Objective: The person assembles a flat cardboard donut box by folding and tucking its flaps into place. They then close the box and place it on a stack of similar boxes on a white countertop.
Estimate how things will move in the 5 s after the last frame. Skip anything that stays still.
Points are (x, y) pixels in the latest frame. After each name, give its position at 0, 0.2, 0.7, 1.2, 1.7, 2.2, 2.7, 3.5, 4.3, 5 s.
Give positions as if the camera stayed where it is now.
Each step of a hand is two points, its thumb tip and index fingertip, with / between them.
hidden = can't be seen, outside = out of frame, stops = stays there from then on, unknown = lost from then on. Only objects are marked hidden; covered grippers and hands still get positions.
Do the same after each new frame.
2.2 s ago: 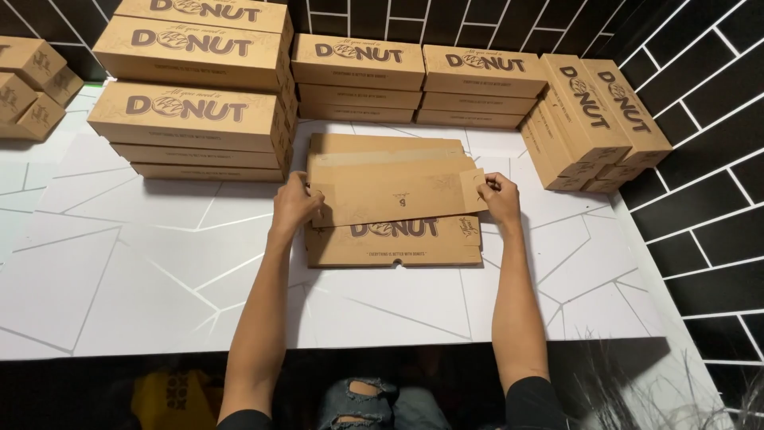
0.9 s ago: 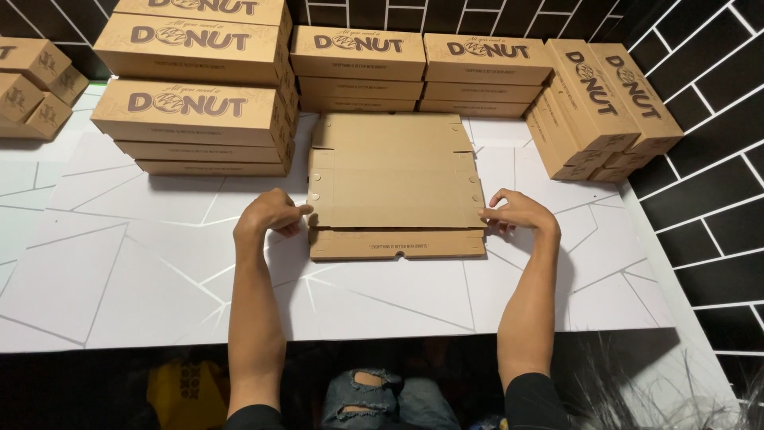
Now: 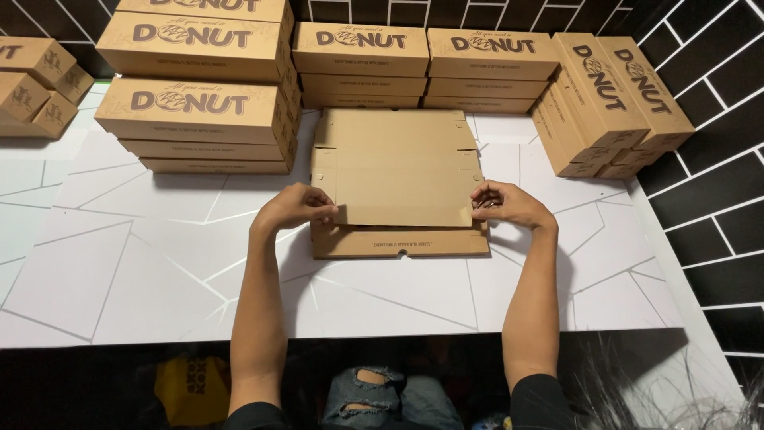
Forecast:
left hand: (340, 216)/(332, 213) (334, 186)/(325, 191) (334, 175)/(310, 181) (342, 179)/(330, 175) (348, 182)/(335, 175) (340, 178)/(332, 176) (344, 188)/(335, 183) (454, 213)/(457, 175) (474, 205)/(470, 184) (478, 205)/(471, 184)
right hand: (472, 220)/(471, 200) (469, 187)/(472, 185) (466, 179)/(472, 181) (448, 166)/(454, 166) (336, 201)/(343, 181) (332, 203)/(339, 178) (337, 205)/(339, 179) (478, 174)/(482, 178) (498, 186)/(502, 189) (482, 188)/(484, 188)

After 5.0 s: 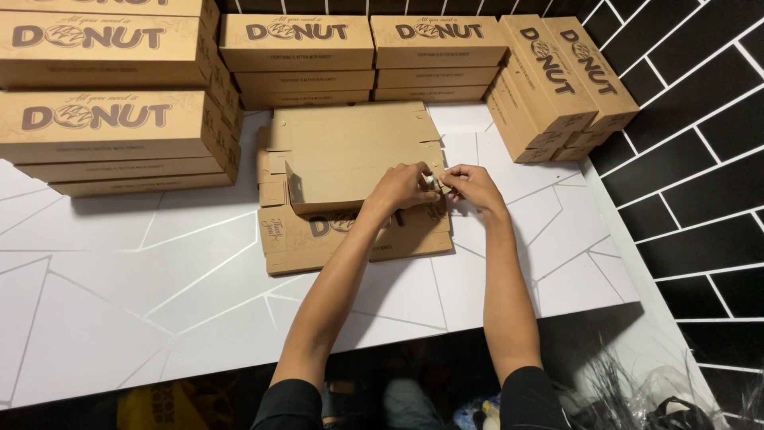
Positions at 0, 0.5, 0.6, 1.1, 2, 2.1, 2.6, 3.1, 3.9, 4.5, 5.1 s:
brown cardboard donut box: (356, 160) (356, 160) (358, 160) (355, 160) (359, 156) (361, 155) (361, 156) (361, 158) (366, 155) (369, 168) (375, 164)
left hand: (436, 198)/(428, 177) (435, 198)/(430, 177) (436, 199)/(430, 177) (440, 199)/(431, 180) (329, 148)/(304, 139) (293, 156)/(256, 150) (297, 176)/(273, 163) (298, 171)/(294, 144) (296, 165)/(296, 164) (299, 183)/(289, 176) (303, 178)/(291, 175)
right hand: (439, 180)/(441, 179) (439, 178)/(442, 173) (437, 179)/(440, 175) (434, 181)/(435, 181) (437, 159)/(444, 167) (428, 152)/(441, 158) (429, 157)/(439, 145) (417, 158)/(427, 131) (434, 154)/(432, 148) (339, 194)/(356, 198) (302, 172)/(314, 179)

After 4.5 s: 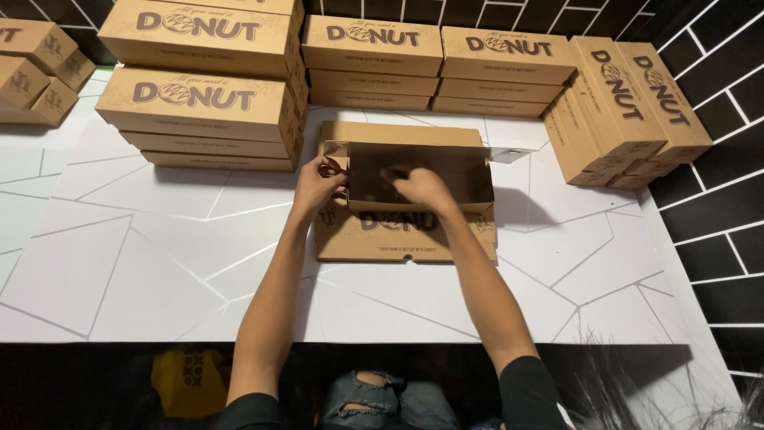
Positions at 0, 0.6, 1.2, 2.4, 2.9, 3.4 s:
left hand: (349, 177)/(341, 170) (354, 173)/(342, 169) (352, 173)/(341, 168) (358, 176)/(351, 169) (344, 183)/(338, 195) (483, 174)/(482, 168)
right hand: (389, 192)/(403, 198) (355, 167)/(364, 176) (355, 164)/(363, 170) (355, 185)/(360, 184) (491, 178)/(492, 173) (496, 166)/(497, 168)

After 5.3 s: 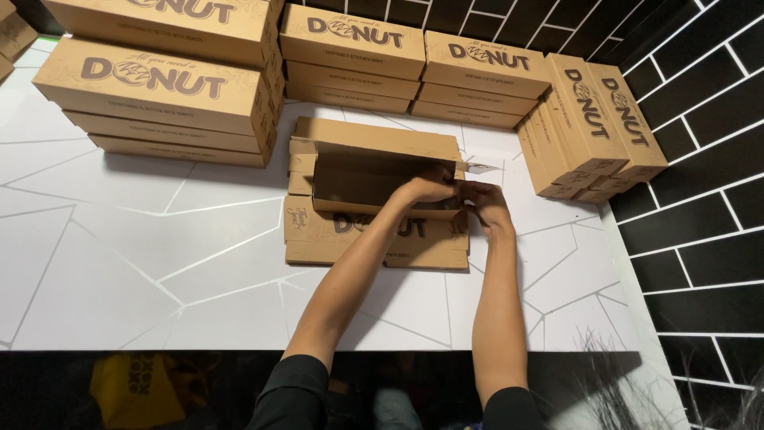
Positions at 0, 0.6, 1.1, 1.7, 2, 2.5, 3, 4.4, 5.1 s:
brown cardboard donut box: (386, 179) (402, 151) (414, 157) (395, 168) (382, 145) (391, 149) (393, 153) stops
left hand: (422, 177)/(450, 185) (439, 210)/(437, 210) (381, 212)/(379, 214) (293, 133)/(310, 123) (367, 209)/(368, 198) (366, 208)/(362, 182) (361, 226)/(356, 187) (314, 182)/(323, 173) (317, 180)/(326, 175)
right hand: (458, 188)/(455, 183) (483, 193)/(473, 197) (457, 168)/(455, 159) (412, 177)/(417, 178) (403, 184)/(406, 178) (402, 182)/(410, 180) (346, 209)/(357, 183) (318, 230)/(328, 202) (317, 227)/(329, 199)

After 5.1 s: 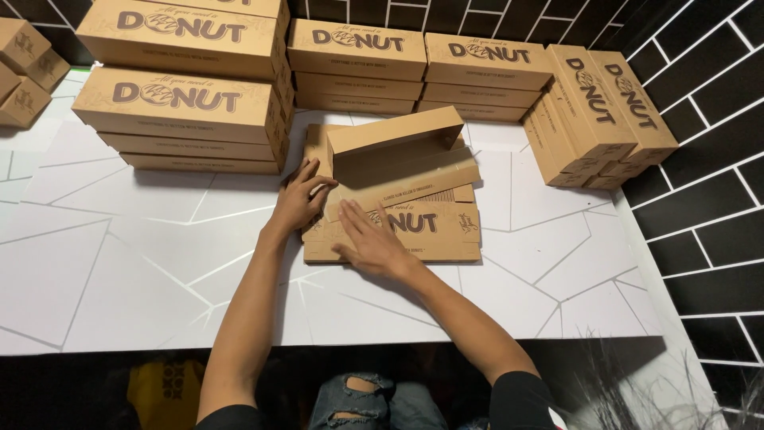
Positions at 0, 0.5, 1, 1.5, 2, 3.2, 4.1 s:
right hand: (333, 236)/(342, 207) (429, 182)/(450, 170) (367, 212)/(380, 189) (363, 215)/(381, 192) (435, 182)/(457, 172) (335, 232)/(341, 204) (387, 195)/(398, 177)

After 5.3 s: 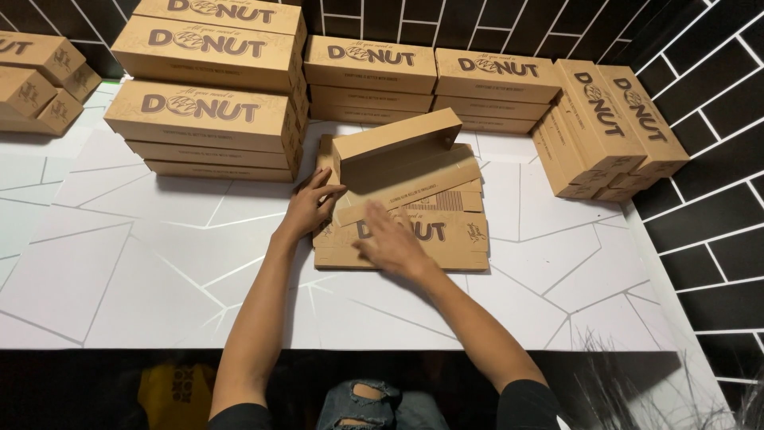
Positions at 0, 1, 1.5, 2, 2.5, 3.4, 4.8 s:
right hand: (353, 238)/(366, 210) (345, 243)/(352, 215) (400, 202)/(419, 184) (431, 190)/(447, 180) (344, 243)/(351, 215) (351, 238)/(357, 215) (341, 247)/(350, 219)

